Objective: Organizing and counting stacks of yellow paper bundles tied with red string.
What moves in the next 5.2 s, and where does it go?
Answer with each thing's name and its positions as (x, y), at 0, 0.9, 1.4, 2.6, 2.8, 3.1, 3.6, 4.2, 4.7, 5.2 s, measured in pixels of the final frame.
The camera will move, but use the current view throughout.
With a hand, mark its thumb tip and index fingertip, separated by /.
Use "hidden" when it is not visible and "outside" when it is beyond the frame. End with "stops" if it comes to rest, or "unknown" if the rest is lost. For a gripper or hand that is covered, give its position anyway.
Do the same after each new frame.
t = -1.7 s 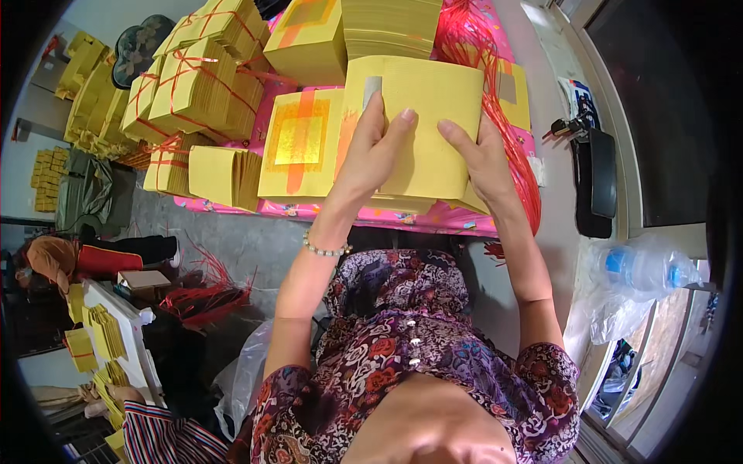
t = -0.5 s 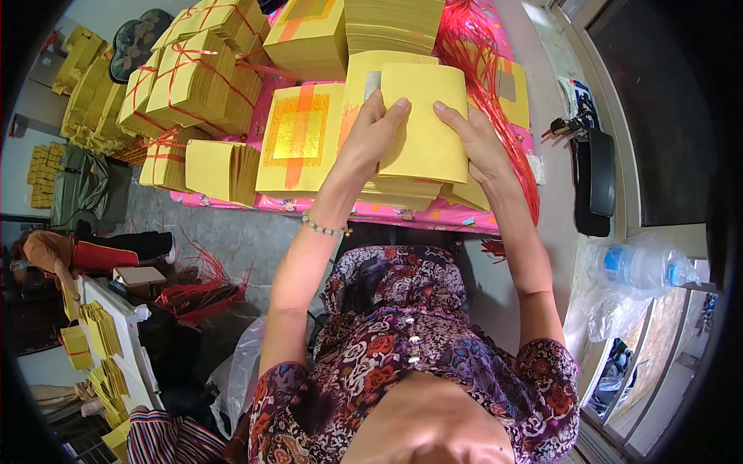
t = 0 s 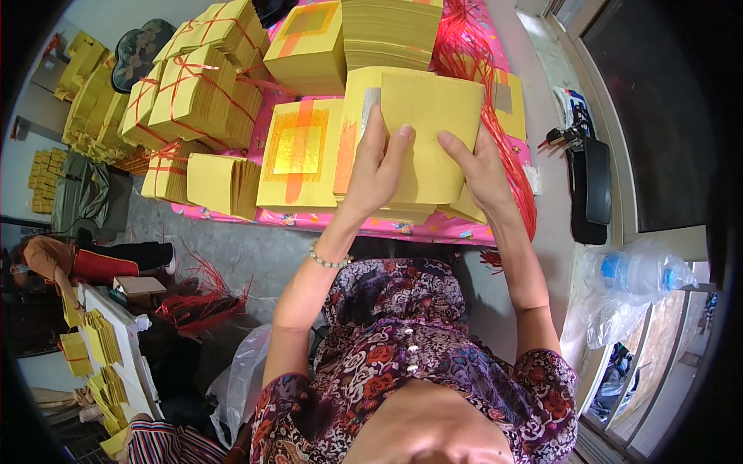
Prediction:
sheaf of yellow joss paper: (428, 137) (488, 184) (497, 198) (514, 187) (511, 185) (511, 177) (512, 202) (516, 173) (474, 183) (474, 180)
left hand: (410, 128)/(404, 99) (448, 166)/(447, 144) (460, 170)/(463, 147) (491, 157)/(494, 152) (490, 157)/(493, 152) (486, 149)/(485, 143) (487, 179)/(477, 174) (480, 221)/(474, 195) (457, 249)/(463, 217) (453, 251)/(464, 216)
right hand: (442, 131)/(442, 109) (506, 163)/(496, 151) (508, 183)/(496, 181) (515, 199)/(504, 193) (517, 196)/(506, 188) (509, 202)/(498, 199) (529, 195)/(519, 194) (538, 170)/(526, 164) (487, 173)/(482, 175) (483, 173)/(487, 179)

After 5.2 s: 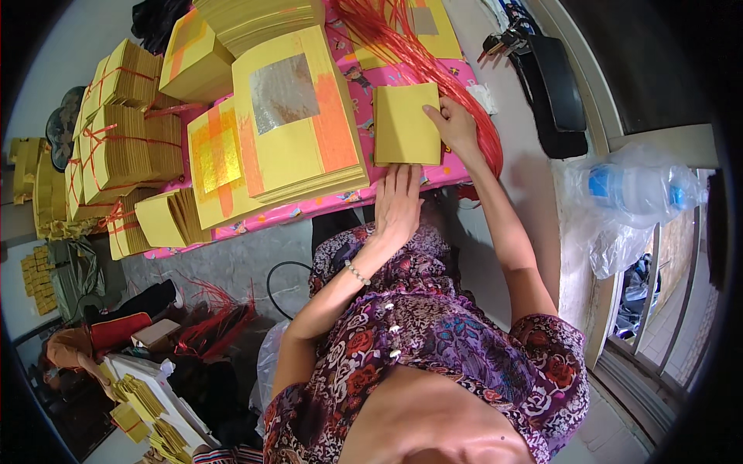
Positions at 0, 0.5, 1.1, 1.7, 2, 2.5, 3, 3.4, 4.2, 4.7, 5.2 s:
sheaf of yellow joss paper: (407, 123) (407, 126) (406, 124) (404, 124) (403, 126) (357, 120) (357, 120) (357, 120) (357, 120) (357, 120) hidden
sheaf of yellow joss paper: (291, 108) (291, 108) (291, 108) (291, 108) (291, 108) (291, 108) (293, 110) (292, 109) (288, 92) (351, 84) (355, 110)
left hand: (419, 201)/(416, 162) (416, 204)/(416, 164) (419, 189)/(420, 157) (419, 195)/(420, 158) (421, 193)/(421, 156) (391, 205)/(393, 186) (313, 177)/(312, 157) (311, 173)/(316, 160) (291, 149)/(297, 124) (308, 173)/(317, 148) (312, 128)/(260, 109)
right hand: (425, 108)/(433, 112) (426, 111)/(439, 115) (423, 109)/(438, 112) (428, 123)/(432, 103) (434, 119)/(434, 100) (386, 148)/(375, 119) (363, 158)/(360, 148) (358, 149)/(356, 143) (343, 126)/(338, 104) (343, 158)/(348, 65) (355, 156)/(349, 90)

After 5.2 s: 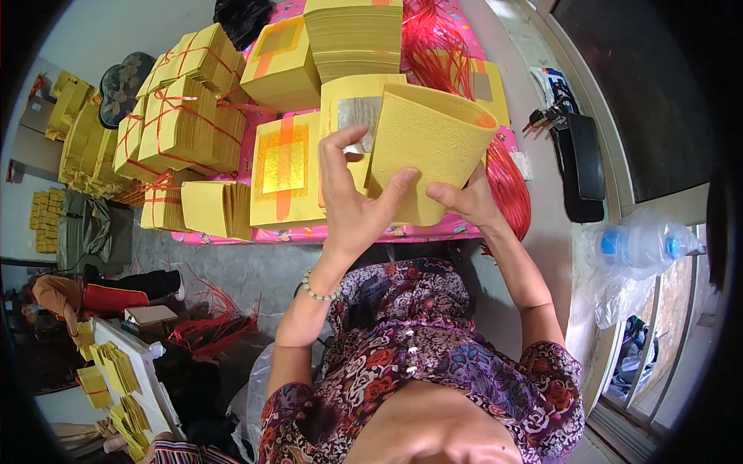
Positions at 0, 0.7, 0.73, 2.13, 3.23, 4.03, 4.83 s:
sheaf of yellow joss paper: (427, 153) (418, 152) (418, 152) (428, 162) (464, 164) (464, 161) (463, 153)
left hand: (397, 158)/(362, 130) (396, 134)/(400, 121) (396, 134)/(400, 122) (410, 149)/(403, 124) (460, 142)/(458, 127) (456, 139)/(458, 132) (456, 134)/(453, 123)
right hand: (426, 190)/(427, 136) (425, 146)/(423, 126) (425, 146)/(422, 127) (438, 158)/(437, 130) (495, 143)/(481, 138) (490, 171)/(477, 175) (488, 194)/(476, 198)

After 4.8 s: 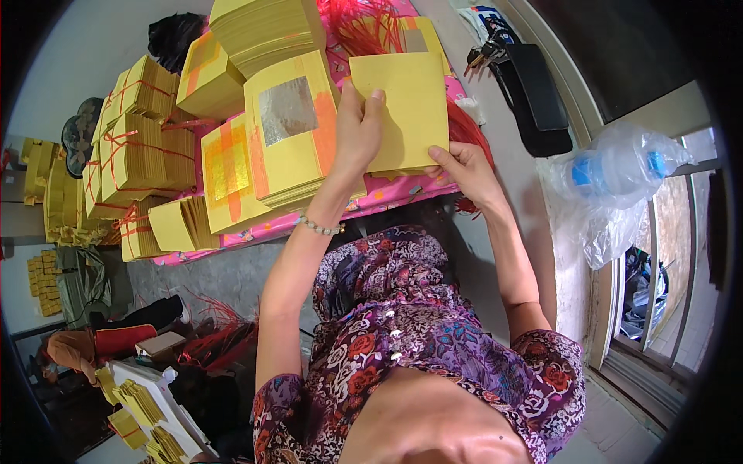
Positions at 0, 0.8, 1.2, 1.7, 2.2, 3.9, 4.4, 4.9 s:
sheaf of yellow joss paper: (402, 113) (415, 143) (427, 121) (413, 119) (404, 133) (391, 136) (342, 117) (342, 117)
left hand: (380, 94)/(377, 84) (397, 119)/(392, 106) (397, 106)/(393, 100) (421, 201)/(411, 167) (420, 209)/(413, 171) (419, 198)/(412, 165) (374, 200)/(373, 186) (319, 181)/(311, 162)
right hand: (432, 148)/(423, 154) (452, 111)/(440, 115) (453, 100)/(441, 96) (439, 97)/(431, 94) (420, 113)/(424, 111) (415, 109)/(426, 93) (361, 169)/(357, 146) (356, 165)/(360, 156)

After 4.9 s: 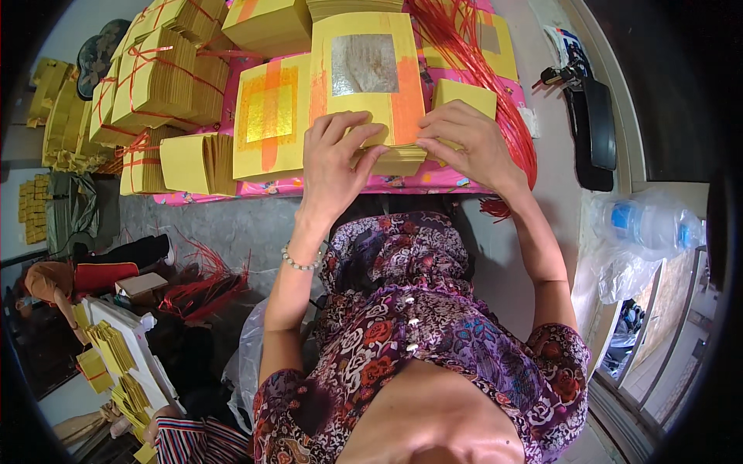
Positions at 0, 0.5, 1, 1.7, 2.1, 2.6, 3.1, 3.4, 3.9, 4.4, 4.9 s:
sheaf of yellow joss paper: (365, 82) (364, 81) (365, 73) (364, 72) (366, 69) (366, 71) (368, 78) (368, 78) (365, 68) (339, 45) (371, 68)
left hand: (379, 149)/(377, 126) (381, 145)/(379, 128) (368, 126)/(375, 113) (359, 115)/(361, 95) (354, 128)/(391, 103) (362, 126)/(391, 103) (382, 150)/(393, 114) (386, 146)/(392, 115) (385, 132)/(392, 100) (304, 105)/(295, 90) (302, 96)/(271, 73)
right hand: (426, 143)/(431, 135) (426, 132)/(431, 128) (427, 111)/(431, 107) (438, 137)/(433, 120) (435, 133)/(432, 120) (429, 144)/(435, 119) (432, 149)/(433, 122) (433, 147)/(438, 127) (417, 118)/(424, 109) (436, 44)/(436, 17) (463, 29)/(449, 17)

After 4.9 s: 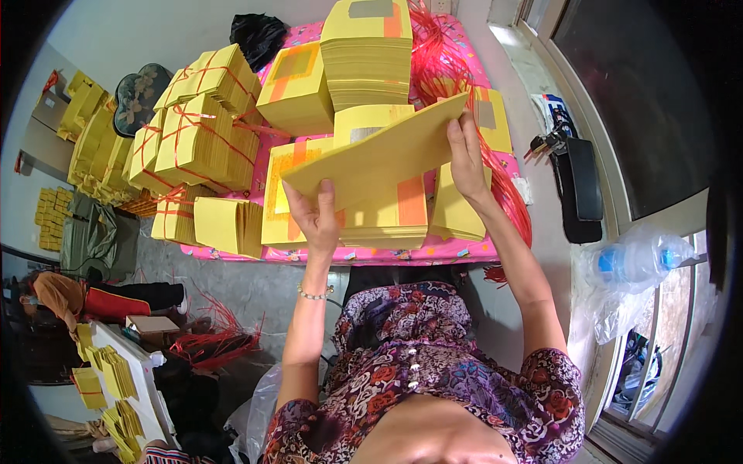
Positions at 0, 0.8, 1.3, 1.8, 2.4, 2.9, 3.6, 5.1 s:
sheaf of yellow joss paper: (381, 157) (414, 187) (413, 171) (417, 174) (419, 178) (417, 178) (407, 175) (429, 191)
left hand: (325, 181)/(300, 160) (395, 184)/(390, 152) (380, 159)/(378, 142) (372, 156)/(392, 146) (401, 176)/(394, 148) (398, 172)/(393, 145) (391, 164)/(391, 149) (410, 184)/(407, 159)
right hand: (453, 120)/(442, 109) (417, 172)/(410, 141) (425, 172)/(427, 136) (428, 171)/(428, 142) (426, 182)/(436, 142) (423, 179)/(428, 142) (413, 168)/(411, 153) (452, 170)/(441, 164)

